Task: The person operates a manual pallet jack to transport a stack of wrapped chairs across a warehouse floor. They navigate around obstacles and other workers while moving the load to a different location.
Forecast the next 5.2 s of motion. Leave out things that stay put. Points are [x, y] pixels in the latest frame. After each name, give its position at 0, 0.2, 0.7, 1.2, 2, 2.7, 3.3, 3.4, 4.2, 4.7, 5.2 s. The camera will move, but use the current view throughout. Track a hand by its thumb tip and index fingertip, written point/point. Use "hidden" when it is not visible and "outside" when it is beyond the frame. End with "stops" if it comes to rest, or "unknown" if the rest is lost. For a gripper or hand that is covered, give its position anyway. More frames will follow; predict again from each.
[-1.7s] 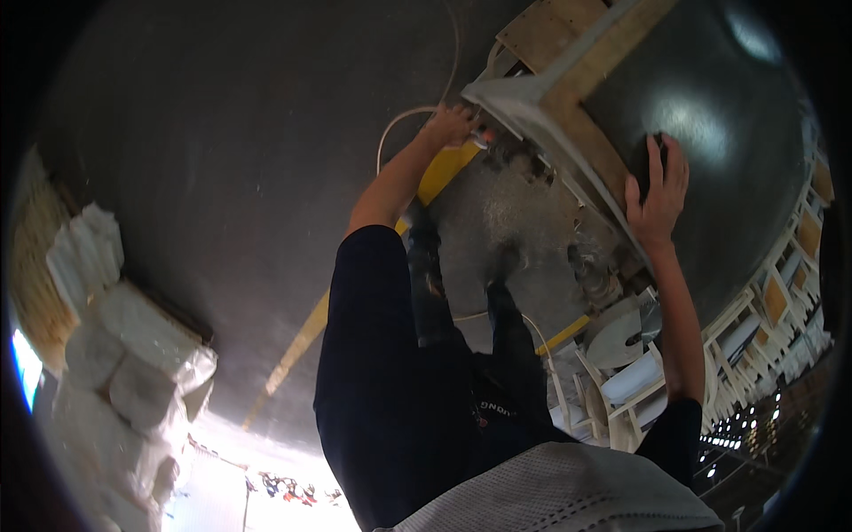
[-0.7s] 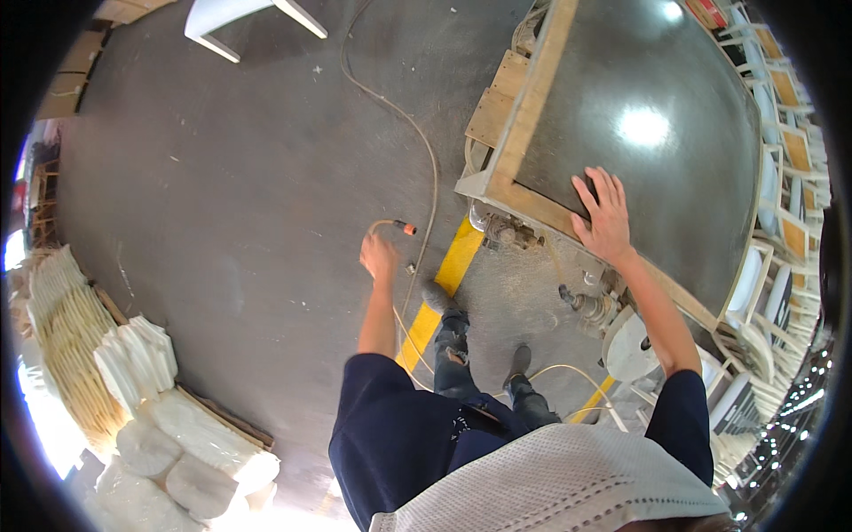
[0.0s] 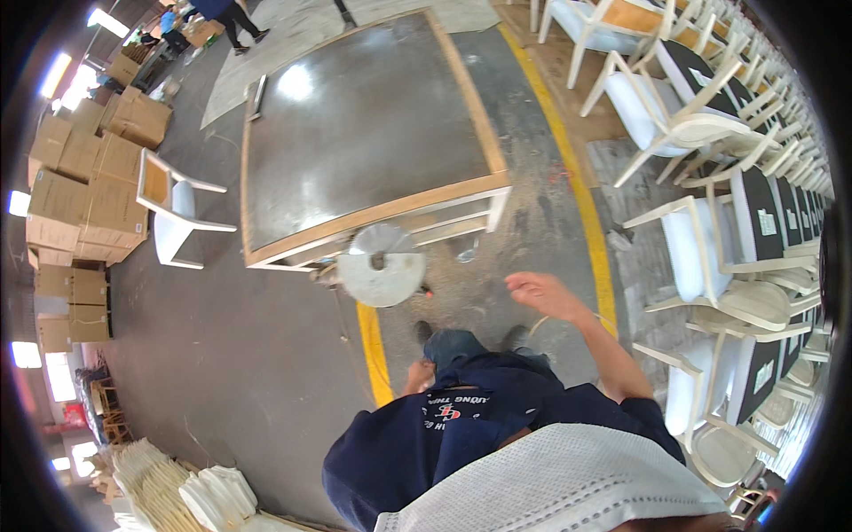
orange pallet jack with black handle: [345, 15] [345, 15] [345, 15] [345, 15] [379, 39] [365, 2] outside outside outside outside outside
metal-topped worktable with wooden edge and shelf: [366, 140] [366, 140] [366, 140] [366, 140] [366, 140] [366, 140] [366, 140] [366, 140] outside outside outside
left hand: [432, 362]/[432, 365] [487, 299]/[483, 298] [560, 164]/[558, 163] [540, 51]/[541, 52] outside outside outside outside outside outside outside
right hand: [511, 296]/[502, 282] [592, 241]/[583, 234] [629, 175]/[630, 179] [608, 98]/[609, 103] outside outside outside outside outside stops

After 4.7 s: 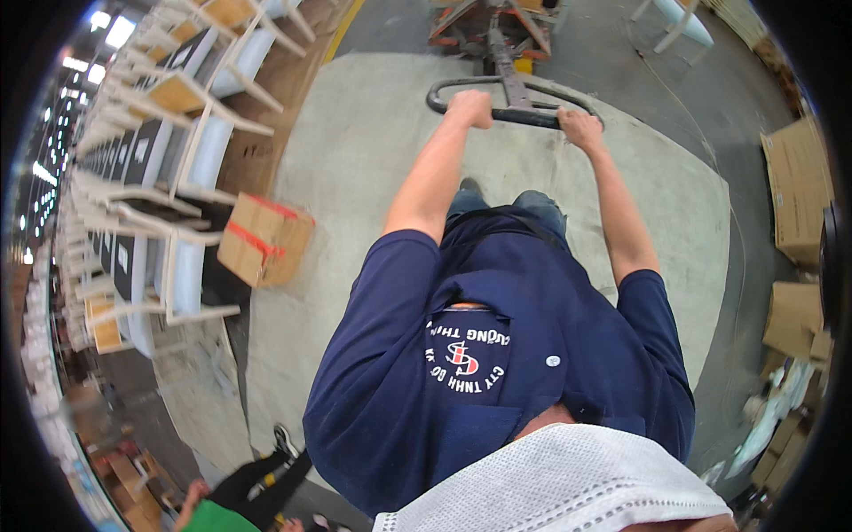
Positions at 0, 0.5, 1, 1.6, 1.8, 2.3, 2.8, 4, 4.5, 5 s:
orange pallet jack with black handle: [498, 47] [489, 99] [439, 165] [350, 294] [312, 308] [270, 397] [278, 526] outside outside outside
metal-topped worktable with wooden edge and shelf: outside [464, 26] [328, 127] [175, 350] [151, 350] [136, 449] outside outside outside outside
left hand: [482, 119]/[482, 116] [497, 212]/[500, 200] [440, 341]/[445, 328] [340, 463]/[344, 455] [301, 469]/[306, 461] [286, 517]/[288, 513] outside outside outside outside
right hand: [562, 110]/[569, 122] [583, 181]/[594, 196] [542, 313]/[557, 312] [429, 474]/[458, 458] [382, 483]/[412, 472] outside/[372, 531] outside outside outside outside

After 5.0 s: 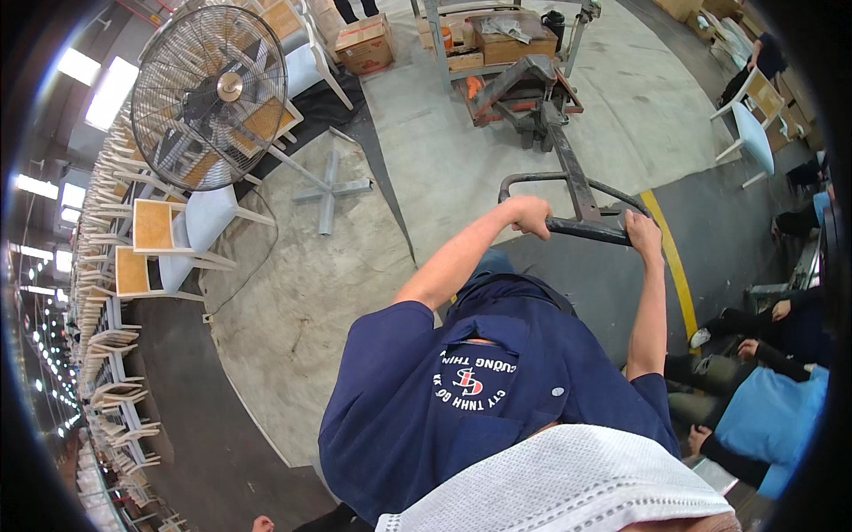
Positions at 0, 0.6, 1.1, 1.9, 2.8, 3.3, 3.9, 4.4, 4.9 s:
orange pallet jack with black handle: [546, 113] [558, 212] [526, 327] [432, 491] outside outside outside outside outside
metal-topped worktable with wooden edge and shelf: [499, 27] [510, 78] [486, 238] hidden outside outside outside outside outside
left hand: [541, 236]/[536, 230] [470, 340]/[478, 322] [472, 439]/[478, 422] [388, 528]/[395, 517] outside outside/[265, 531] [221, 516]/[226, 515] [203, 511]/[207, 509] [195, 511]/[199, 509]
right hand: [630, 211]/[632, 223] [581, 330]/[581, 339] [573, 424]/[578, 424] outside outside outside outside outside outside

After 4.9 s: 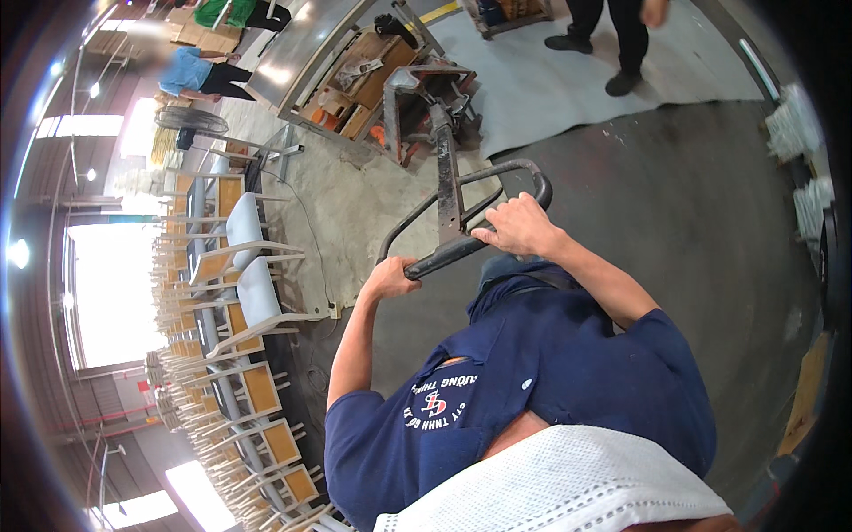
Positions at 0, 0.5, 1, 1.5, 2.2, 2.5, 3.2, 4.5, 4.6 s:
orange pallet jack with black handle: [439, 120] [546, 222] [655, 280] [690, 369] [716, 487] [740, 489] hidden hidden hidden
metal-topped worktable with wooden edge and shelf: [339, 66] [455, 113] [659, 175] [691, 352] [707, 523] hidden hidden hidden hidden
left hand: [417, 283]/[417, 271] [494, 370]/[487, 359] [570, 416]/[567, 406] [671, 430]/[662, 422] [684, 503]/[679, 498] [702, 515]/[697, 517] unknown
right hand: [478, 233]/[504, 225] [566, 328]/[583, 319] [652, 361]/[655, 346] [746, 359]/[743, 342] [742, 468]/[746, 453] [745, 490]/[749, 478] outside unknown

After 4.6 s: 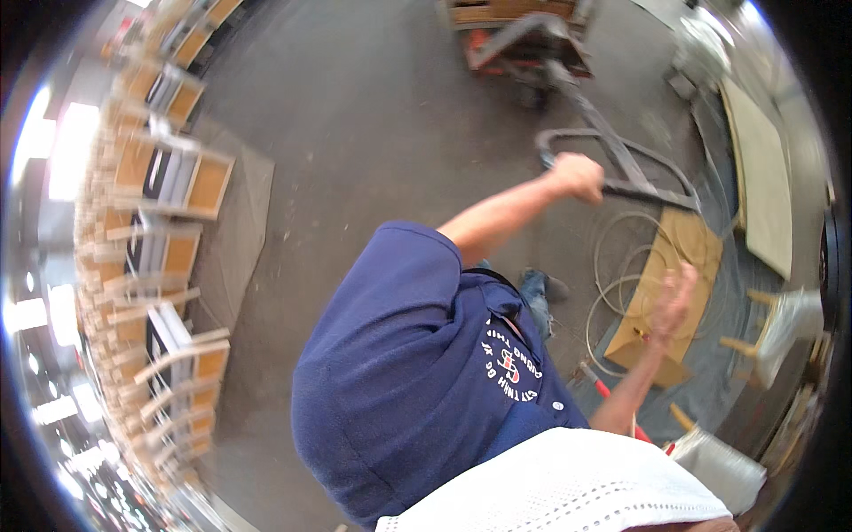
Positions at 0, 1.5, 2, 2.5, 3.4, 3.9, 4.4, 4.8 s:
orange pallet jack with black handle: [552, 69] [179, 36] outside outside outside outside stops
metal-topped worktable with wooden edge and shelf: [519, 9] outside outside outside hidden outside outside outside
left hand: [589, 191]/[583, 183] [208, 70]/[211, 71] [193, 60]/[194, 61] outside outside outside outside outside
right hand: [667, 276]/[676, 266] [162, 63]/[155, 77] [180, 6]/[173, 14] outside outside outside outside [136, 0]/[136, 0]

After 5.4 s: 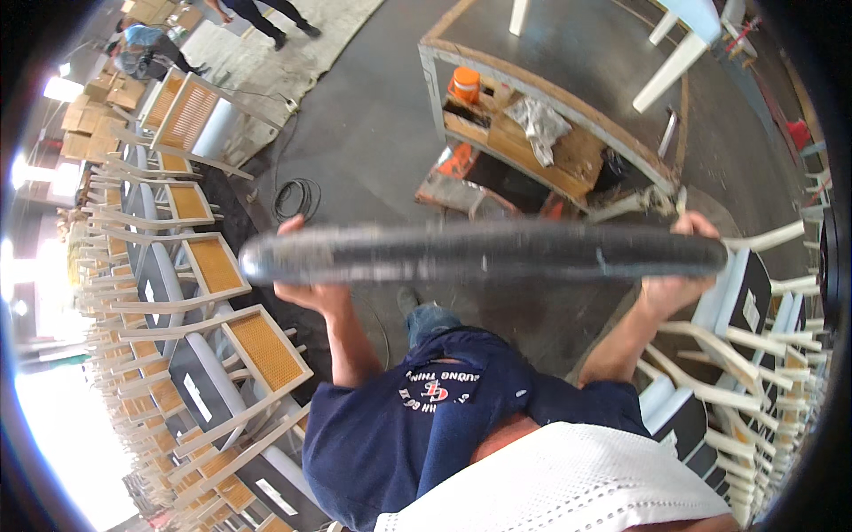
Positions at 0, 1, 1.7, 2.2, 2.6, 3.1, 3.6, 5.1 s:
orange pallet jack with black handle: [486, 213] [455, 143] [438, 75] [381, 36] [395, 23] [407, 9] outside outside
metal-topped worktable with wooden edge and shelf: [559, 100] [550, 82] [538, 26] [477, 1] outside outside stops
left hand: [313, 229]/[304, 219] [300, 51]/[303, 44] outside [318, 20]/[322, 14] [326, 20]/[332, 16] [344, 8]/[350, 6] outside outside
right hand: [681, 229]/[690, 219] [581, 19]/[587, 23] [469, 28]/[489, 30] [428, 115]/[423, 120] [453, 115]/[449, 120] [489, 98]/[482, 109] [568, 59]/[569, 63] [656, 5]/[658, 8]

